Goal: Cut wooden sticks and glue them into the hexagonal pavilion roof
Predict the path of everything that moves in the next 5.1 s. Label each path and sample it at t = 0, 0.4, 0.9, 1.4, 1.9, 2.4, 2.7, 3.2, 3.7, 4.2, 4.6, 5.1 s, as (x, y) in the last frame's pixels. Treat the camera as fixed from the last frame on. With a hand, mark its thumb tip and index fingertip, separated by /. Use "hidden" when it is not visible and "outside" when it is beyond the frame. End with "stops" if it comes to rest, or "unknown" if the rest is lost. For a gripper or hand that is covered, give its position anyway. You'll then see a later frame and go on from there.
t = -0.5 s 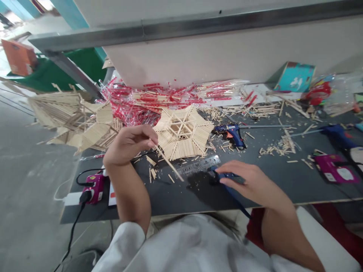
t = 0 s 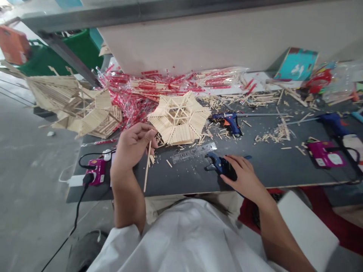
long wooden stick: (147, 165) (155, 190) (165, 174) stops
clear plastic stencil ruler: (194, 153) (194, 153) (194, 153) (196, 151) (197, 159) (186, 117) (183, 115) stops
blue ratchet cutter: (226, 166) (231, 163) (241, 159) stops
left hand: (156, 131)/(156, 133) (155, 160)/(154, 163) (159, 151)/(159, 148) (177, 159)/(178, 157) (165, 154)/(171, 158) (160, 102)/(171, 97) (169, 100)/(170, 97) (171, 101)/(172, 97) stops
right hand: (224, 173)/(224, 157) (230, 169)/(231, 158) (210, 252)/(196, 240) (245, 207)/(238, 188) (209, 161)/(202, 152) (204, 147)/(201, 128) (200, 138)/(196, 124) (198, 138)/(196, 123) (199, 138)/(196, 123) (197, 138)/(196, 124) stops

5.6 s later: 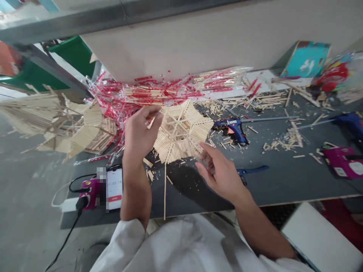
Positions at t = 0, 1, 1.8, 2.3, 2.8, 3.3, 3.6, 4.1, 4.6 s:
long wooden stick: (165, 190) (165, 190) (184, 195) (209, 175) (234, 171) (214, 182) (194, 179) (200, 172) (223, 180)
clear plastic stencil ruler: (181, 131) (196, 188) (192, 190) (198, 187) (201, 187) (196, 196) (191, 199) (196, 197) (201, 210)
left hand: (162, 116)/(162, 110) (169, 193)/(164, 193) (165, 226)/(171, 215) (188, 183)/(193, 177) (188, 184)/(187, 180) (192, 190)/(185, 181) (180, 177)/(174, 174) (183, 185)/(181, 173) (183, 191)/(184, 179)
right hand: (198, 163)/(199, 145) (216, 195)/(213, 180) (210, 196)/(206, 182) (214, 188)/(206, 172) (250, 180)/(240, 173) (199, 189)/(205, 195) (189, 192)/(198, 195) (191, 177)/(196, 183) (226, 191)/(221, 183)

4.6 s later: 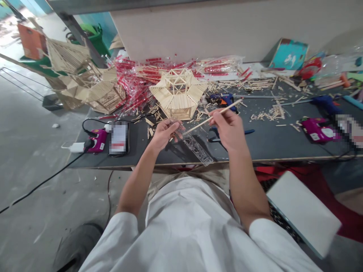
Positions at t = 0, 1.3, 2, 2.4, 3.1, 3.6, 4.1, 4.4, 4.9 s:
long wooden stick: (212, 117) (188, 135) (192, 133) (192, 133) (192, 133) (193, 133) (193, 134) (193, 134) (191, 130)
clear plastic stencil ruler: (193, 144) (187, 142) (190, 141) (189, 140) (189, 138) (190, 139) (189, 138) (189, 139) (185, 134)
left hand: (180, 123)/(181, 124) (180, 119)/(181, 120) (186, 118)/(186, 119) (182, 115)/(186, 119) (182, 115)/(185, 121) (183, 115)/(185, 120) (184, 116)/(185, 120) (182, 116)/(184, 120) (178, 114)/(179, 117)
right hand: (213, 113)/(210, 115) (191, 140)/(188, 138) (195, 140)/(192, 140) (194, 139)/(192, 139) (194, 137)/(192, 137) (195, 137)/(193, 136) (195, 138)/(193, 138) (195, 137)/(193, 137) (194, 134)/(191, 134)

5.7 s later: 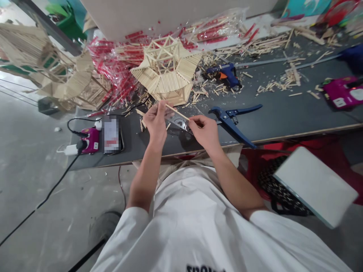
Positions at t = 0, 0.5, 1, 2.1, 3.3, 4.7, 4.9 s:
long wooden stick: (184, 116) (183, 116) (183, 117) (192, 115) (190, 122) (207, 109) (211, 110)
clear plastic stencil ruler: (178, 122) (176, 121) (177, 121) (166, 131) stops
blue ratchet cutter: (229, 119) (229, 119) (229, 119) (229, 119) (229, 119) (214, 130) (217, 128)
left hand: (164, 100)/(167, 103) (164, 99)/(168, 104) (163, 99)/(167, 104) (147, 114)/(136, 110) (183, 125)/(188, 119) (191, 122)/(194, 116) (192, 124)/(196, 117)
right hand: (190, 122)/(187, 122) (190, 122)/(187, 122) (190, 121)/(187, 121) (200, 119)/(196, 119) (201, 119)/(197, 112) (219, 135)/(206, 127) (221, 135)/(206, 126)

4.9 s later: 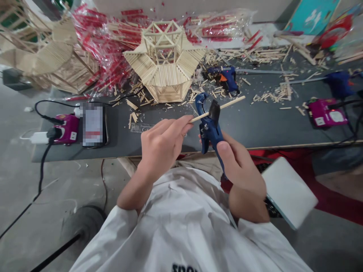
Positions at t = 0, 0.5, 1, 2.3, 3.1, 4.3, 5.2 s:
long wooden stick: (210, 113) (212, 120) (204, 120) (189, 120) (176, 113) (177, 115) (175, 118)
blue ratchet cutter: (214, 134) (214, 138) (229, 134) (233, 118) stops
left hand: (188, 126)/(193, 119) (187, 131)/(193, 125) (184, 131)/(187, 125) (173, 126)/(175, 120) (168, 115)/(170, 114) (170, 118)/(171, 116) (166, 120)/(168, 115)
right hand: (217, 142)/(202, 129) (219, 154)/(204, 130) (231, 149)/(221, 129) (206, 119)/(203, 117) (185, 113)/(184, 114) (188, 116)/(184, 115) (188, 118)/(184, 118)

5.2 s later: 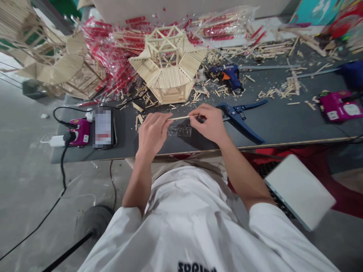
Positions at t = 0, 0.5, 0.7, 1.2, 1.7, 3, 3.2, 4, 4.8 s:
clear plastic stencil ruler: (172, 131) (167, 132) (166, 129) (168, 119) (166, 114) (172, 118) stops
left hand: (170, 121)/(172, 116) (154, 130)/(140, 119) (152, 130)/(139, 123) (151, 122)/(149, 121) (144, 121)/(145, 116) (153, 110)/(158, 107) stops

